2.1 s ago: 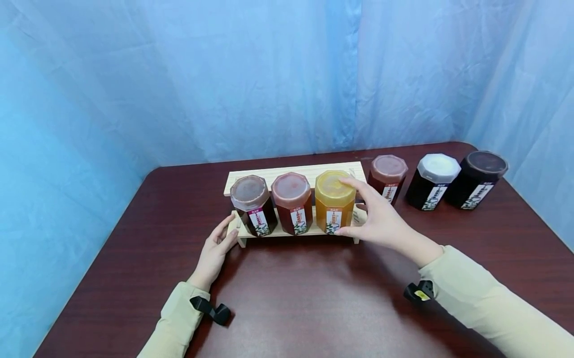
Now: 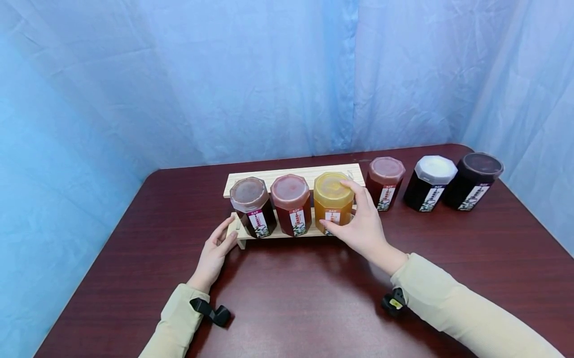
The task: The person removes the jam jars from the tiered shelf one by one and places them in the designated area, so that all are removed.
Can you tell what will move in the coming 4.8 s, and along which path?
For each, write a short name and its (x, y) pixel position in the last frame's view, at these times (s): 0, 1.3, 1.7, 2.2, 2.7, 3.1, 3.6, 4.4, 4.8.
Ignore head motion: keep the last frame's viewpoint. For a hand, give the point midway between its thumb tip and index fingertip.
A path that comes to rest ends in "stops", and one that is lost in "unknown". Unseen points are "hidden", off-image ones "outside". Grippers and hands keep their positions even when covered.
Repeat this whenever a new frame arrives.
yellow jam jar: (334, 203) (336, 199) (355, 200) (379, 208) (401, 208) (421, 209) (446, 212) (471, 215) (484, 217)
right hand: (335, 201) (339, 198) (358, 199) (383, 207) (405, 206) (425, 207) (452, 210) (476, 209) (486, 208)

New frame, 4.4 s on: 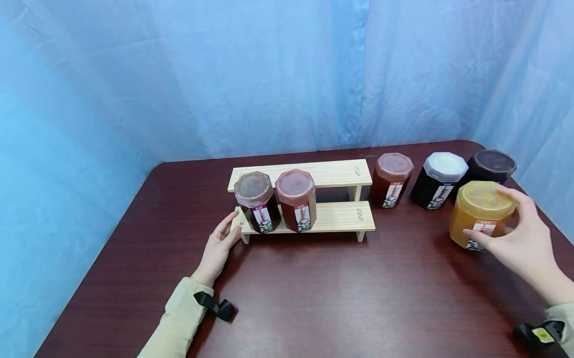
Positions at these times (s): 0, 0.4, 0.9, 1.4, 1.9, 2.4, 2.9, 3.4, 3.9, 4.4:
yellow jam jar: (481, 215) (495, 217) (502, 214) (506, 212) stops
right hand: (487, 208) (497, 207) (508, 205) (514, 203) (514, 201) (514, 202) (510, 200) (518, 186) (483, 196) (439, 209)

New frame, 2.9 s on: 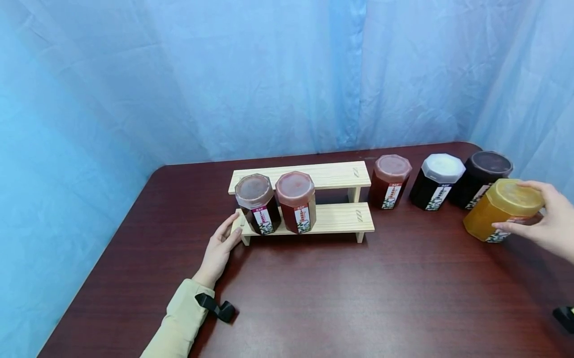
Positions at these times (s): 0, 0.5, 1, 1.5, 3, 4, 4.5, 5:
right hand: (507, 200) (514, 187) (480, 196) (437, 209) (338, 207) (313, 204) (307, 204) (306, 203)

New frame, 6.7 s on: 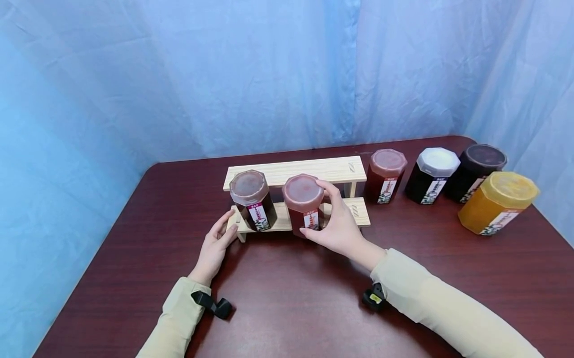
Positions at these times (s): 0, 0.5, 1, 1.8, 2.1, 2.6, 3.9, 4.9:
red jam jar: (304, 205) (313, 208) (334, 199) (398, 202) (417, 205) (431, 207) (443, 207) (444, 203)
right hand: (313, 205) (322, 209) (345, 202) (407, 202) (424, 204) (438, 203) (452, 203) (455, 199)

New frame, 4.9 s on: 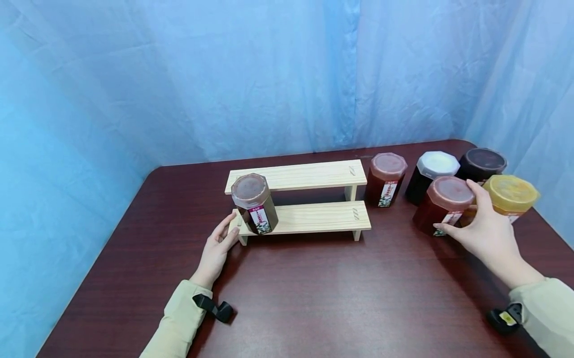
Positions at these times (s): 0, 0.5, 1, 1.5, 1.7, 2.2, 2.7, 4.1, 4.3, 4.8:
right hand: (456, 202) (455, 202) (457, 200) (464, 205) (462, 208) (449, 213) (417, 211) (308, 203) (295, 202) (270, 208)

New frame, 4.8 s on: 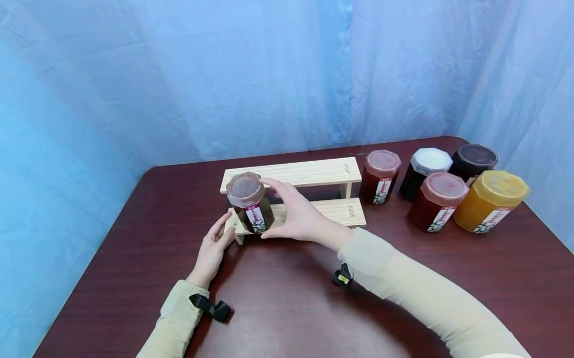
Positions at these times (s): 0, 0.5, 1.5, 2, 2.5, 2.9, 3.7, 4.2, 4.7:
dark brown jam jar with magenta label: (250, 202) (249, 202) (249, 201) (249, 202) (255, 204) (262, 207) (280, 210) (293, 213) (323, 211)
right hand: (266, 206) (259, 206) (256, 203) (256, 203) (261, 205) (268, 208) (287, 210) (300, 214) (331, 213)

